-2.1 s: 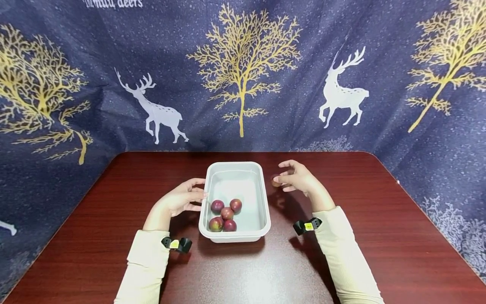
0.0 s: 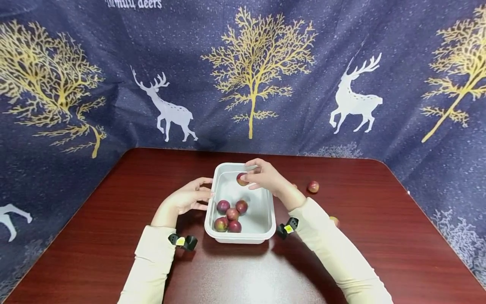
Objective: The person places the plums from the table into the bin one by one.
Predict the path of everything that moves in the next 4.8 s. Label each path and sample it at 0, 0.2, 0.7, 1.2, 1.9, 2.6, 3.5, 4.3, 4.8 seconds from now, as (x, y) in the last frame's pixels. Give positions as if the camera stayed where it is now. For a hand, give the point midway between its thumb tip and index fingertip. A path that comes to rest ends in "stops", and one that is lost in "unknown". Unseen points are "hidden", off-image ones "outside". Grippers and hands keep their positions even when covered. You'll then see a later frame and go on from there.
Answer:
dark red plum: (242, 179) (239, 183) (237, 191) (235, 195) (239, 184) stops
right hand: (243, 172) (239, 177) (236, 186) (233, 190) (234, 189) (242, 185) (260, 178) (291, 181) (307, 189)

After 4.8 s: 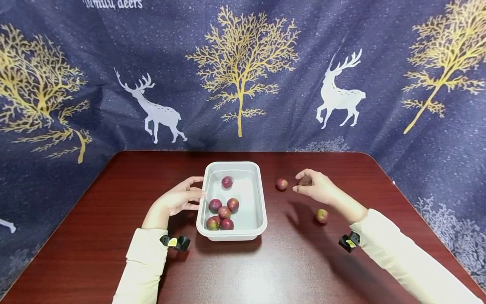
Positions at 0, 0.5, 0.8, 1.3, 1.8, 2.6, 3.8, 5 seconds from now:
yellow and red plum: (322, 216) (322, 216) (322, 216) (322, 216) (321, 215) (319, 206) (298, 186) (258, 171)
right hand: (296, 184) (307, 196) (315, 205) (317, 212) (317, 216) (313, 203) (294, 184) (255, 166)

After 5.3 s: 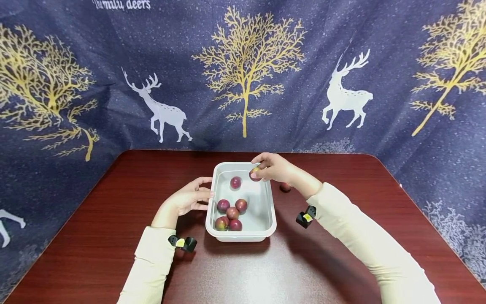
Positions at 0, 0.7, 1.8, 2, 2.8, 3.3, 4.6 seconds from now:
yellow and red plum: (255, 174) (245, 187) (228, 194) stops
right hand: (251, 169) (240, 184) (236, 182) (240, 178) (262, 160) (276, 158) (302, 171)

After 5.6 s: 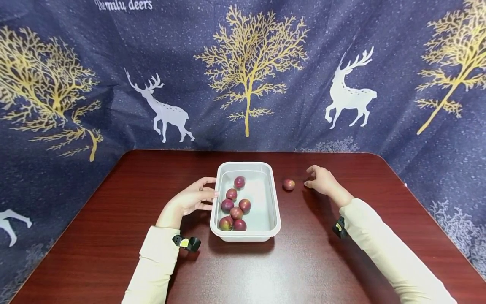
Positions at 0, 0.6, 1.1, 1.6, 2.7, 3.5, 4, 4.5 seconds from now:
red plum with yellow patch: (311, 182) (310, 181) (310, 181) (310, 182) (305, 178) (290, 176) (277, 174) (258, 177)
right hand: (307, 177) (307, 179) (307, 178) (307, 177) (306, 171) (291, 168) (278, 166) (259, 170)

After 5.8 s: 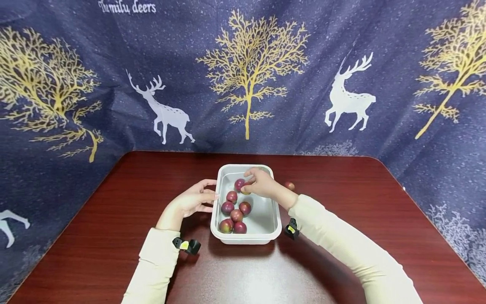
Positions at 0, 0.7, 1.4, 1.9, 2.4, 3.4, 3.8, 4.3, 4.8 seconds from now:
red plum with yellow patch: (246, 188) (263, 216) stops
red plum: (289, 187) (289, 187) (289, 187) (289, 187) (289, 187) (288, 187) (288, 186) (288, 181) (286, 172)
right hand: (242, 183) (248, 174) (267, 165) (278, 169) (287, 174) (286, 183) (286, 184) (286, 179) (285, 169)

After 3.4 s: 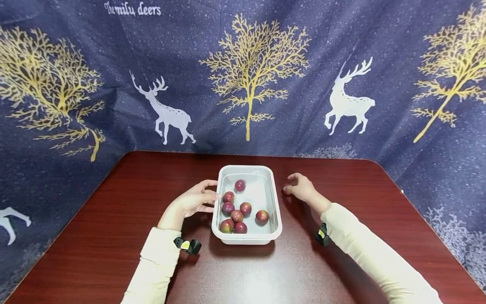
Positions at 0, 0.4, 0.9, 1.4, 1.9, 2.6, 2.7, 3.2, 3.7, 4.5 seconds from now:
red plum: (288, 188) (288, 188) (289, 182) (287, 174) (282, 169) (262, 176) (258, 178) (251, 185) (247, 187) (245, 199)
right hand: (286, 184) (286, 185) (286, 180) (286, 170) (282, 164) (260, 172) (257, 174) (248, 182) (245, 185) (250, 182)

